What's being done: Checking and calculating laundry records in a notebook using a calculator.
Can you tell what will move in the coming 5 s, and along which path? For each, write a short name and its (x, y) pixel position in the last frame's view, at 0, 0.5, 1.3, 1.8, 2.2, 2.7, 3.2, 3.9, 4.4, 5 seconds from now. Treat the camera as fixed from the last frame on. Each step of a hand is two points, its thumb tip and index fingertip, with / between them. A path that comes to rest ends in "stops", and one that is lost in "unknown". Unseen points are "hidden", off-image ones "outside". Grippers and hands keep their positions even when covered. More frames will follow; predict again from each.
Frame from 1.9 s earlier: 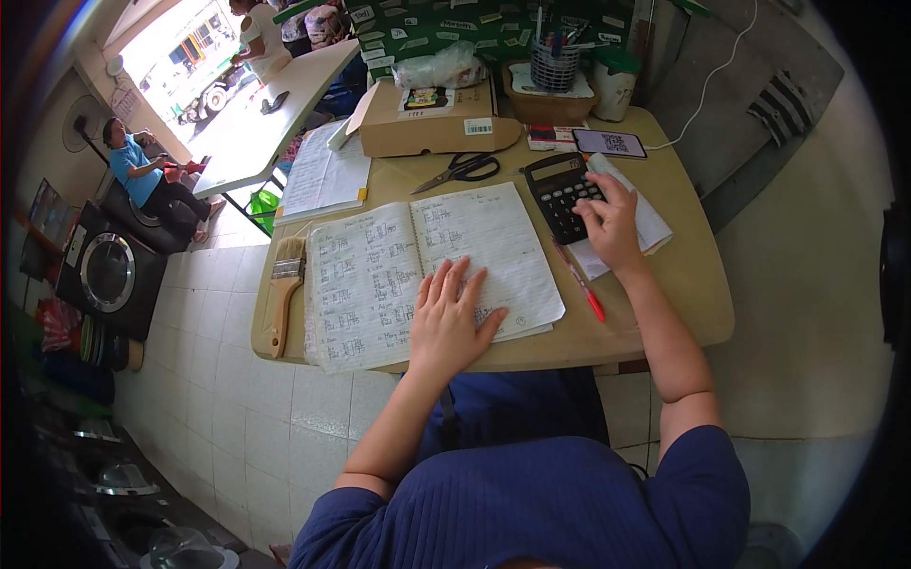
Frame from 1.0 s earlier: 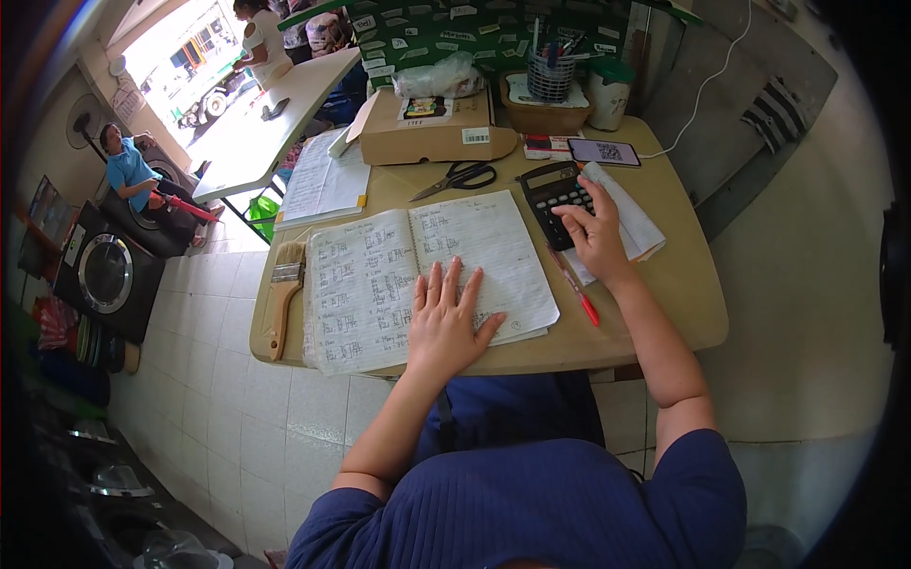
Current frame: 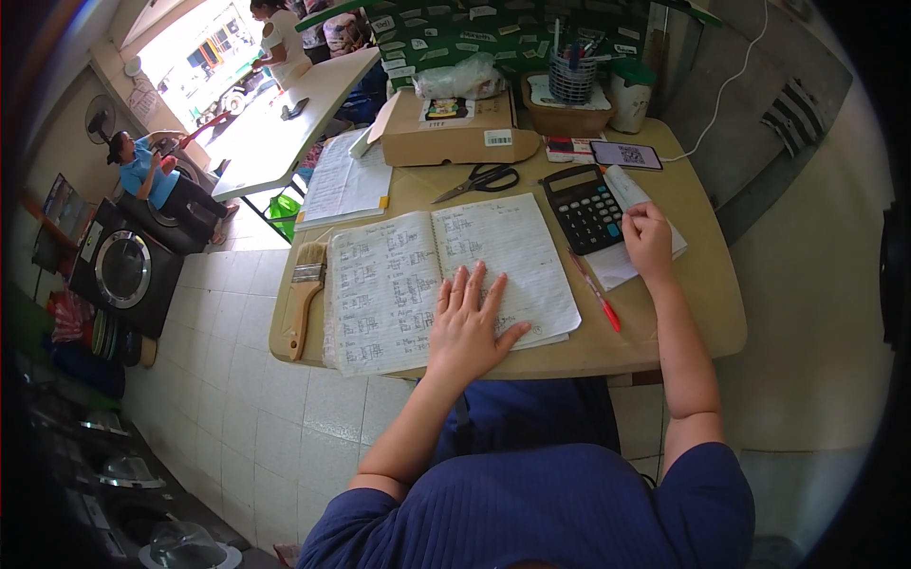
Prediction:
left hand: (524, 322)/(498, 274) (536, 346)/(523, 292) (516, 325)/(507, 325) (504, 319)/(489, 328) (472, 328)/(467, 327) (345, 315)/(384, 268) (306, 293)/(322, 260) (352, 315)/(349, 292) (418, 283)/(383, 260) (421, 278)/(389, 259)
right hand: (624, 215)/(628, 228) (623, 217)/(624, 213) (618, 220)/(622, 214) (626, 212)/(626, 210) (487, 286)/(478, 251) (456, 332)/(433, 292) (458, 337)/(439, 311) (455, 336)/(435, 310) (457, 338)/(437, 312) (498, 256)/(493, 248)

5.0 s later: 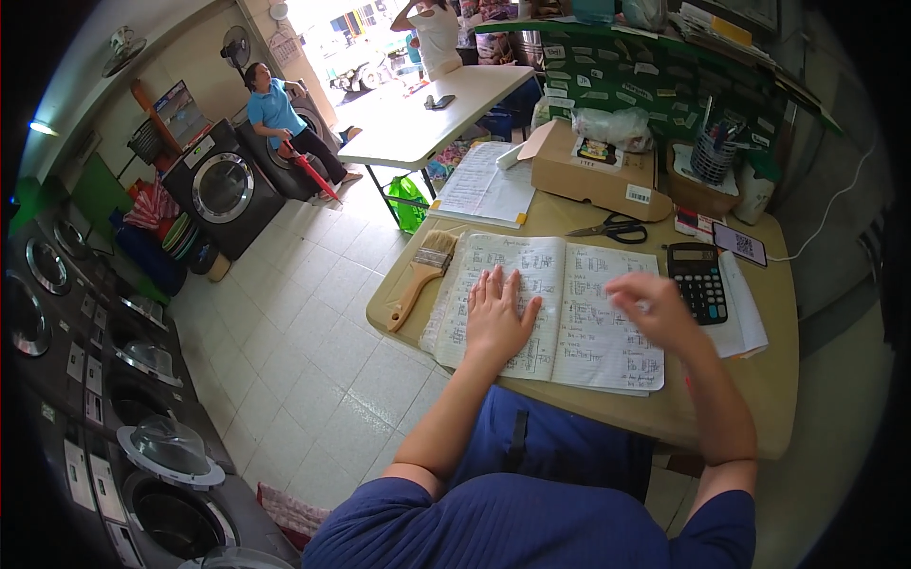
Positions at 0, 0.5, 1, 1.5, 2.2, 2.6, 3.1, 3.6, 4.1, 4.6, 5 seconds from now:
right hand: (615, 300)/(612, 292) (737, 274)/(736, 265) (718, 279)/(718, 269) (715, 276)/(719, 266) (693, 302)/(690, 303) (689, 290)/(688, 290) (677, 304)/(708, 261) (691, 301)/(717, 256) (730, 299)/(733, 314) (720, 290)/(723, 288) (719, 288)/(721, 283)

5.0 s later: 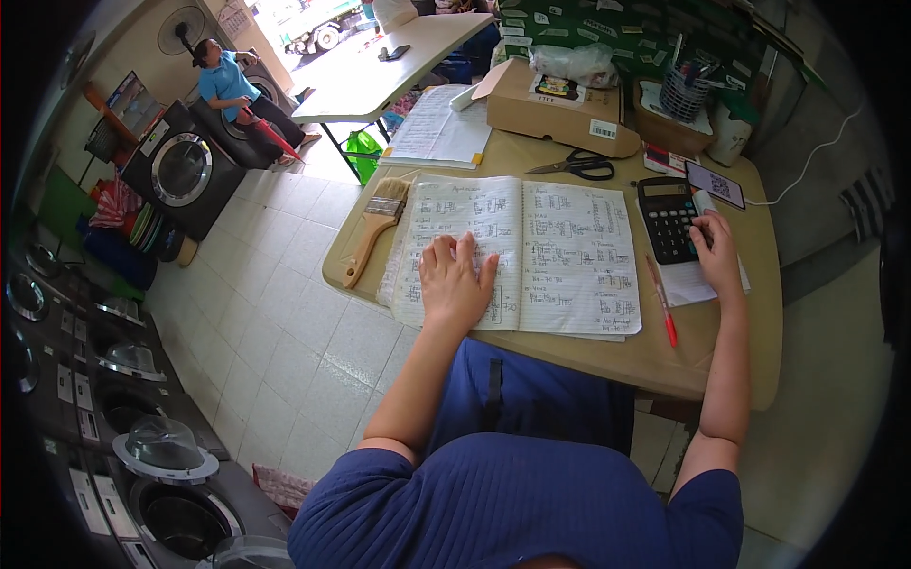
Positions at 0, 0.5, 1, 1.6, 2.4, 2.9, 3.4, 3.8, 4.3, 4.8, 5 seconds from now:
left hand: (493, 259)/(465, 233) (498, 278)/(466, 245) (487, 268)/(460, 240) (489, 268)/(462, 240) (483, 292)/(455, 262) (477, 290)/(452, 261) (481, 290)/(453, 262) (479, 288)/(454, 260) (472, 306)/(456, 283) (469, 307)/(452, 284) unknown
right hand: (694, 227)/(696, 223) (696, 229)/(697, 225) (675, 241)/(673, 242) (672, 244)/(678, 254) (696, 227)/(700, 235) (675, 228)/(669, 225) (672, 243)/(676, 256) (701, 234)/(703, 246) (696, 226)/(699, 232) (671, 242)/(669, 241) (667, 231)/(665, 228)

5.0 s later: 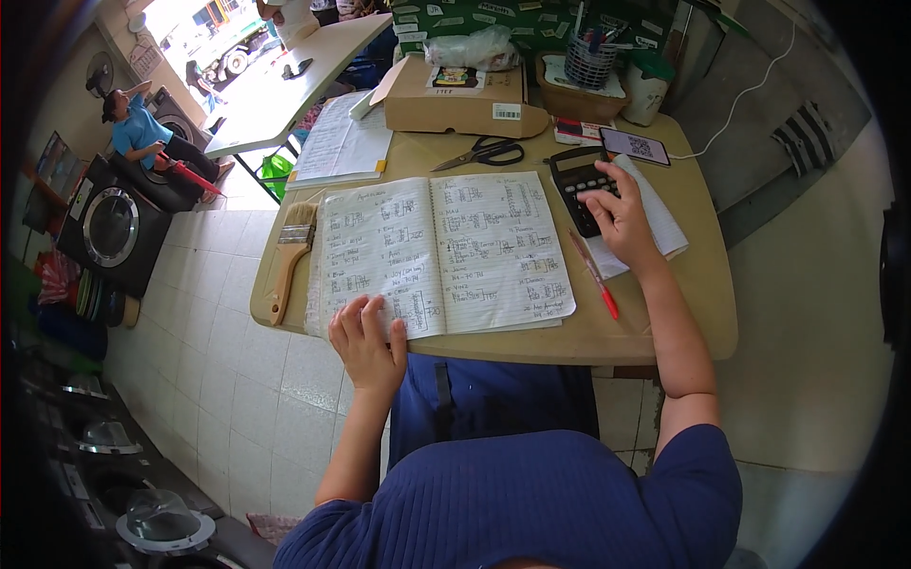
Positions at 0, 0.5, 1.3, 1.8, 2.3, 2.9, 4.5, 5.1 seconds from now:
right hand: (587, 202)/(585, 199) (610, 187)/(608, 195) (621, 184)/(623, 195) (609, 197)/(610, 208) (619, 195)/(624, 209) (617, 191)/(618, 193) (617, 194)/(622, 210) (603, 201)/(604, 198)

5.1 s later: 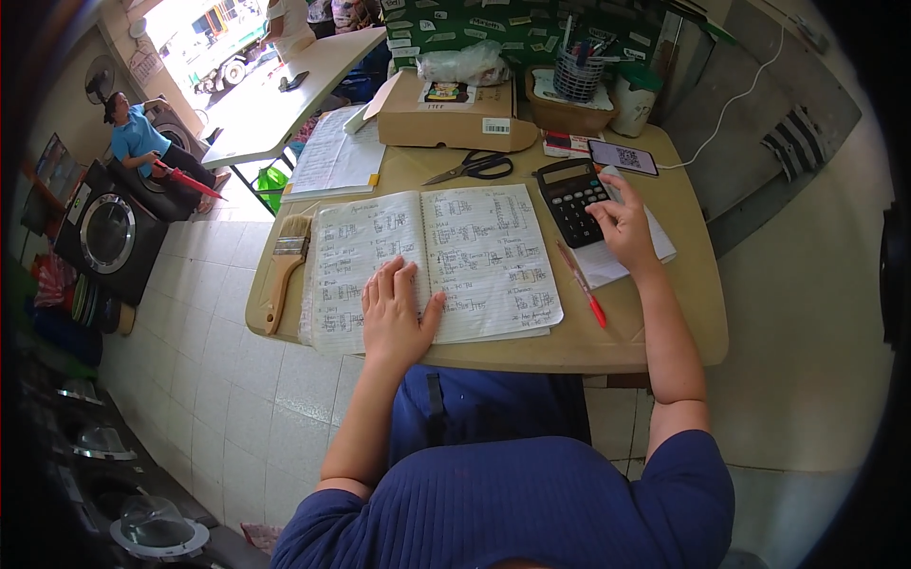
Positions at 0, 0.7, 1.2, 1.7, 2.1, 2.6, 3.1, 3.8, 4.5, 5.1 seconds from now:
right hand: (591, 212)/(591, 209) (609, 208)/(613, 221) (601, 204)/(603, 211) (576, 226)/(578, 225) (581, 226)/(586, 236) (610, 210)/(616, 224) (601, 204)/(603, 208) (572, 212)/(571, 210) (607, 207)/(615, 223) (596, 203)/(593, 200)

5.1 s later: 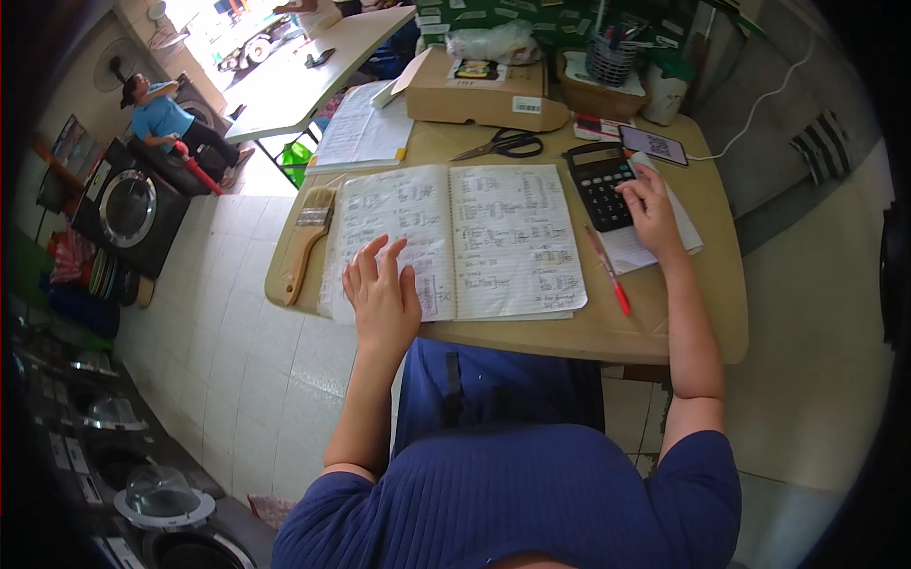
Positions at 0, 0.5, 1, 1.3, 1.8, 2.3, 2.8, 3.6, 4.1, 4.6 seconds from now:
left hand: (409, 269)/(398, 243) (444, 249)/(428, 221) (442, 251)/(427, 223) unknown
right hand: (626, 189)/(623, 186) (600, 197)/(598, 192) (608, 209)/(615, 223) (641, 187)/(639, 200) (617, 193)/(622, 184) (626, 200)/(630, 185) (626, 200)/(629, 185) (621, 198)/(625, 178) (622, 198)/(625, 178) unknown

